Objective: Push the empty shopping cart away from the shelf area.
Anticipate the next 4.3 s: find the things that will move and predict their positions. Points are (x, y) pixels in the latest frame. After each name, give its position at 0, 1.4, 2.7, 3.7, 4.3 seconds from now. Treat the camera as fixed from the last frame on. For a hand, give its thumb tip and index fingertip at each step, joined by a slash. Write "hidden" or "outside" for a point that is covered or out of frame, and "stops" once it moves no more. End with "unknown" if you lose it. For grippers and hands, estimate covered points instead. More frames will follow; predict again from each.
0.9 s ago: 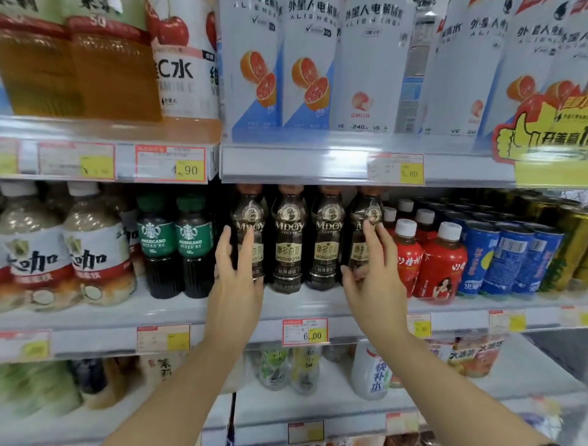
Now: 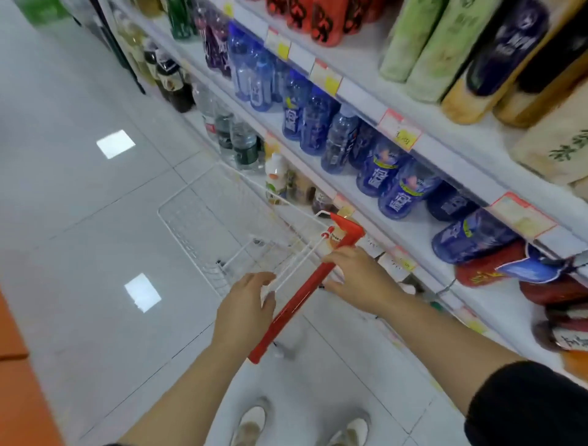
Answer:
white wire shopping cart with red handle: (255, 241) (328, 439) outside hidden hidden
left hand: (271, 287)/(275, 269) outside outside unknown
right hand: (320, 280)/(318, 256) outside outside unknown

